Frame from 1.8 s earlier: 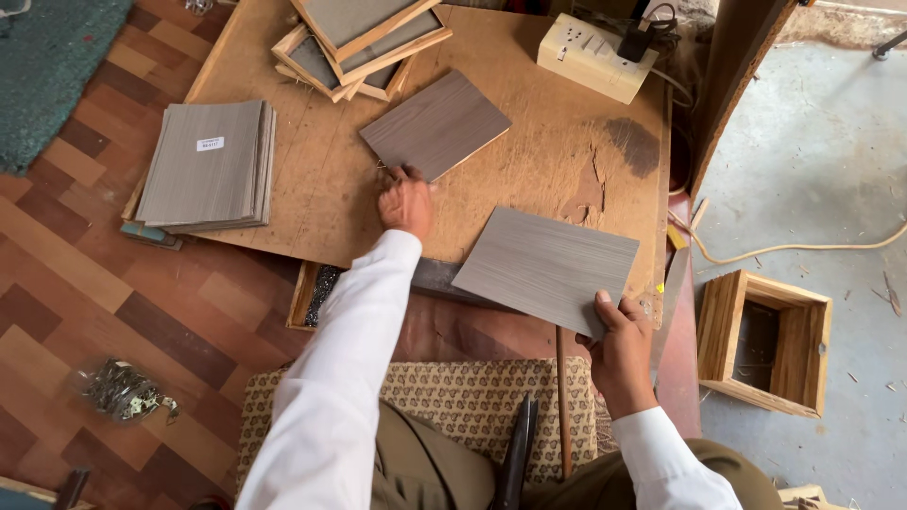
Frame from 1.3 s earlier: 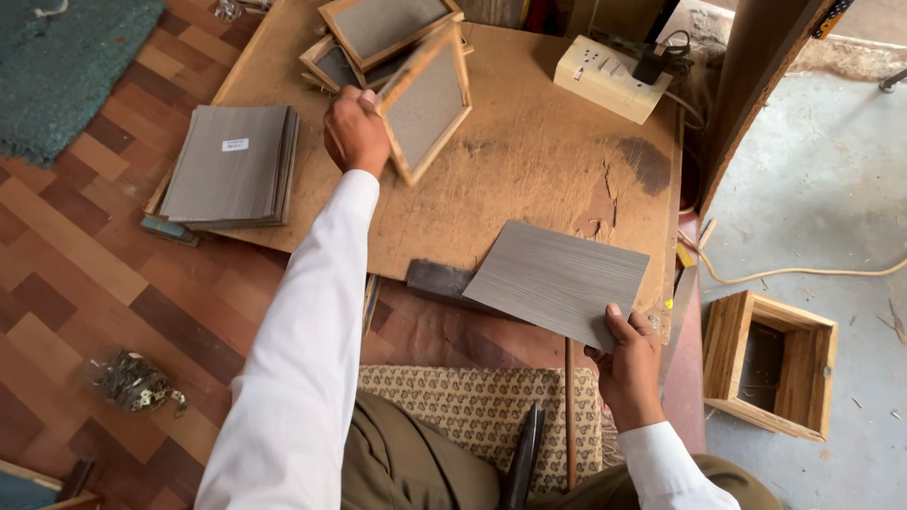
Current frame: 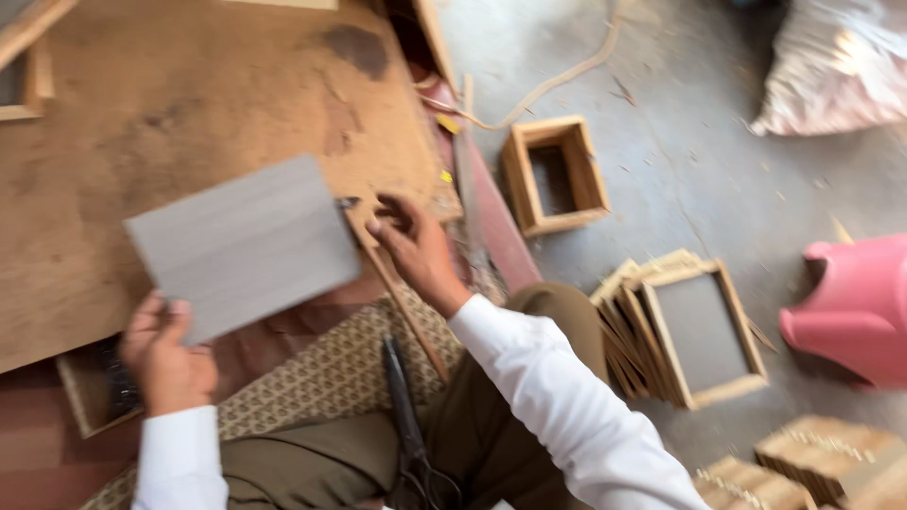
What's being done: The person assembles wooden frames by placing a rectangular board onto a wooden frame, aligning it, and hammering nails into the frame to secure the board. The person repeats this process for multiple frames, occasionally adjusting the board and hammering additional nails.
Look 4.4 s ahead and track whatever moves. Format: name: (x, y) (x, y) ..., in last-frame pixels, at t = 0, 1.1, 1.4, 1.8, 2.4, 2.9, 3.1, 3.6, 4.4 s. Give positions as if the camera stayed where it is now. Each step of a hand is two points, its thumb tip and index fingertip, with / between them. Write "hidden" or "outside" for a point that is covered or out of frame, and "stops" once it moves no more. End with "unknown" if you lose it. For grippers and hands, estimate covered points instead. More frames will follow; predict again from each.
grey wood-grain board: (244, 248) (207, 231) (96, 215) outside (76, 197) (219, 215) (218, 226) stops
open wooden frame: (703, 333) (555, 85) (402, 117) (247, 174) (182, 265) hidden hidden hidden hidden
left hand: (181, 301)/(168, 284) (150, 309)/(142, 302) (75, 321)/(64, 323) (11, 340)/(1, 339) (55, 309)/(34, 299) (166, 285)/(142, 276) (176, 299)/(143, 285) (172, 308)/(159, 294) (184, 305)/(166, 295)
right hand: (372, 222)/(378, 197) (630, 142)/(605, 145) (525, 147)/(500, 155) (426, 156)/(405, 175) (316, 243)/(300, 218) (341, 242)/(327, 217) (337, 249)/(318, 222) (320, 246)/(308, 235) (328, 239)/(318, 233)

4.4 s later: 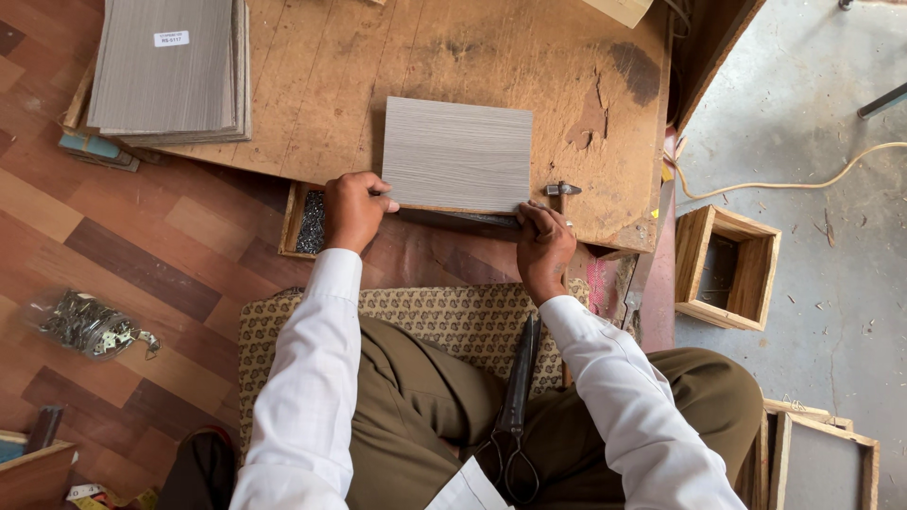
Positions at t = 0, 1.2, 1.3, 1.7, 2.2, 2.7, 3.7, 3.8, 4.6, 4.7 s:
wooden-handled hammer: (563, 203) (563, 203) (563, 203) (563, 203) (563, 203) (563, 203) (563, 278) (564, 280) (573, 250) (576, 250)
left hand: (394, 202)/(388, 188) (369, 202)/(351, 174) (332, 210)/(329, 207) (325, 238)/(332, 223) (319, 203)/(319, 203) (385, 184)/(383, 182) (507, 201)/(507, 202) (508, 203)/(509, 203) (499, 201)/(505, 198) (495, 195)/(498, 194)
right hand: (526, 215)/(524, 205) (519, 217)/(515, 211) (516, 216)/(514, 210) (515, 221)/(510, 210) (521, 212)/(518, 208) (523, 213)/(519, 207) (558, 285)/(557, 281) (563, 293)/(547, 297) (561, 320)/(568, 302) (558, 318)/(570, 298)

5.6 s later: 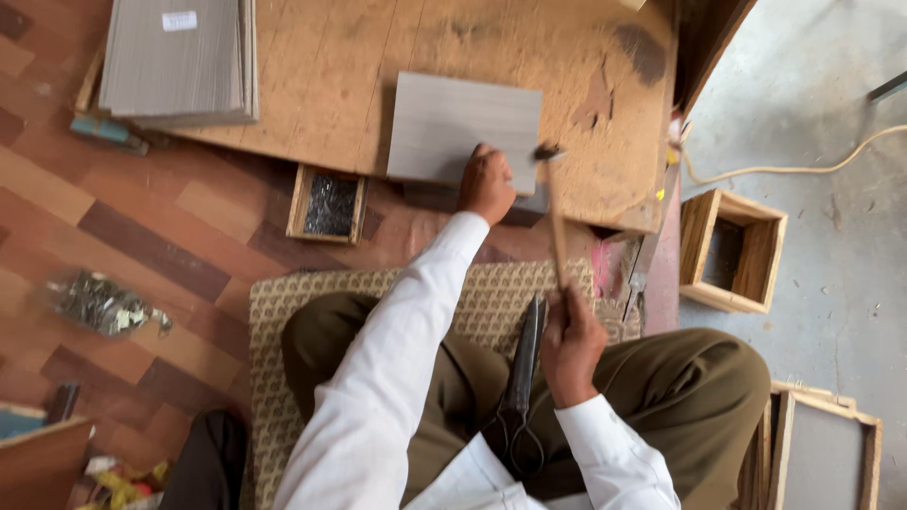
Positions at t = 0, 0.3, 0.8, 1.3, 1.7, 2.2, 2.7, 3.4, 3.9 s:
grey wood-grain board: (465, 132) (465, 131) (483, 131) (494, 133) stops
wooden-handled hammer: (557, 231) (548, 252) (512, 245) (506, 244) (513, 245) (514, 245) (507, 244) (504, 243) (485, 241)
left hand: (500, 177)/(503, 176) (483, 187)/(491, 176) (432, 177)/(430, 170) (431, 185)/(439, 171) (333, 214)/(337, 204) (340, 206)/(334, 206) (420, 167)/(427, 167) (447, 180)/(447, 178) (448, 179)/(447, 179)
right hand: (555, 294)/(564, 276) (550, 292)/(554, 287) (518, 282)/(524, 271) (512, 281)/(519, 269) (510, 283)/(517, 269) (508, 281)/(517, 270) (510, 280)/(519, 270) (512, 280)/(520, 271) (515, 279)/(521, 264)

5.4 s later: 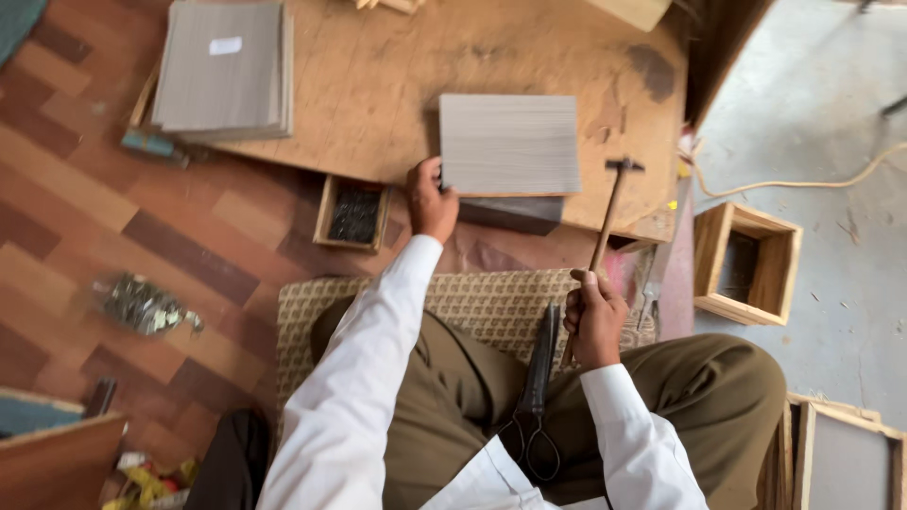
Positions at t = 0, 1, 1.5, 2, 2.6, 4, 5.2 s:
grey wood-grain board: (509, 143) (509, 174) (516, 168) (487, 149) stops
left hand: (449, 185)/(441, 159) (497, 259)/(491, 256) (451, 185)/(442, 185) (426, 183)/(421, 182) (420, 176)/(418, 182) (436, 184)/(444, 181) (527, 198)/(528, 196)
right hand: (590, 278)/(576, 278) (602, 207)/(626, 187) (562, 231)/(569, 223) (553, 197)/(560, 184) (556, 198)/(559, 195) (549, 196)/(555, 193) (587, 298)/(575, 296)

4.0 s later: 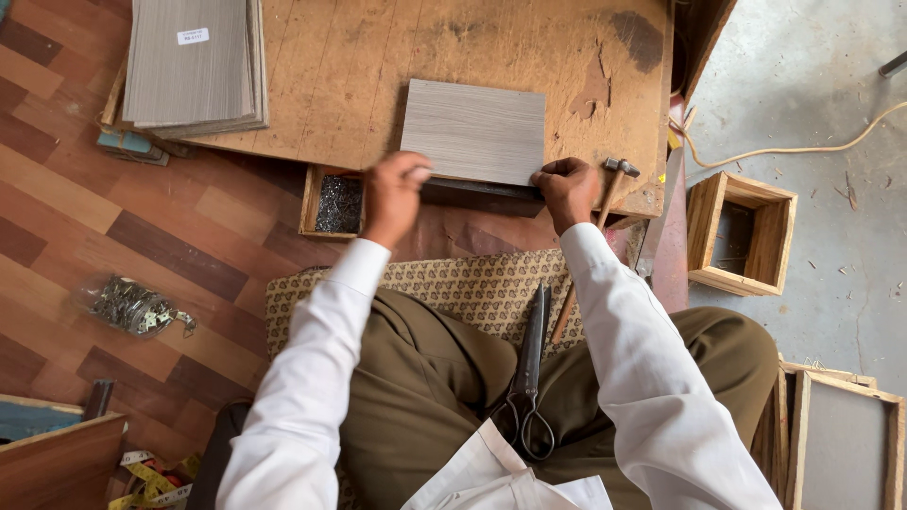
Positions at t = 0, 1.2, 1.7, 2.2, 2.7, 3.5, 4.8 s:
grey wood-grain board: (473, 133) (474, 132) (473, 132) (473, 134) (473, 132) (473, 131) (497, 129)
wooden-handled hammer: (599, 224) (593, 246) (557, 238) (572, 230) (553, 237) (551, 233) (512, 230)
left hand: (420, 168)/(428, 165) (514, 178)/(515, 176) (516, 176)/(516, 180) (505, 173)/(513, 171) (506, 178)/(520, 167) (506, 177)/(519, 165) (345, 214)/(350, 208)
right hand: (536, 175)/(543, 171) (578, 277)/(566, 276) (561, 298)/(571, 284) (569, 296)/(577, 281) (561, 298)/(568, 282) (574, 292)/(573, 281) (525, 278)/(531, 267)

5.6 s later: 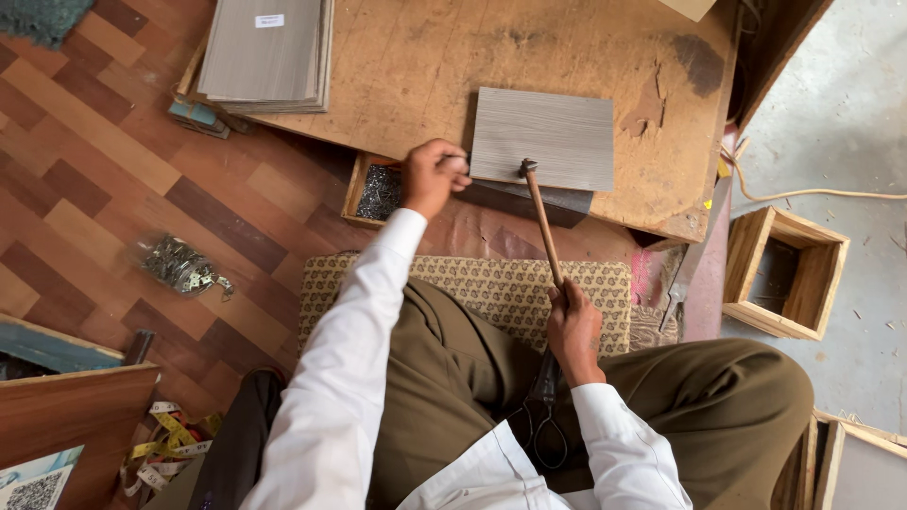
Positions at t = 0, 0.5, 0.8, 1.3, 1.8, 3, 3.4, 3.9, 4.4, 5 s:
grey wood-grain board: (543, 139) (543, 139) (543, 139) (546, 137) (547, 138) (545, 139) (502, 155) (521, 122) (512, 119) (512, 119)
wooden-handled hammer: (546, 234) (545, 237) (545, 238) (531, 233) (561, 209) (629, 244) (581, 274) (610, 272) (610, 267) (615, 267)
left hand: (456, 156)/(460, 155) (486, 171)/(487, 170) (487, 177)/(486, 174) (491, 176)/(490, 174) (476, 175)/(481, 161) (468, 170)/(458, 157) (499, 198)/(464, 196) (476, 163)/(469, 153) (375, 165)/(369, 154) (362, 211)/(361, 200)
right hand: (554, 289)/(563, 280) (554, 290)/(563, 282) (553, 290)/(562, 282) (547, 287)/(554, 272) (565, 282)/(570, 264) (621, 268)/(607, 268) (582, 321)/(570, 324) (600, 304)/(588, 300) (591, 302)/(587, 309) (592, 300)/(591, 306)

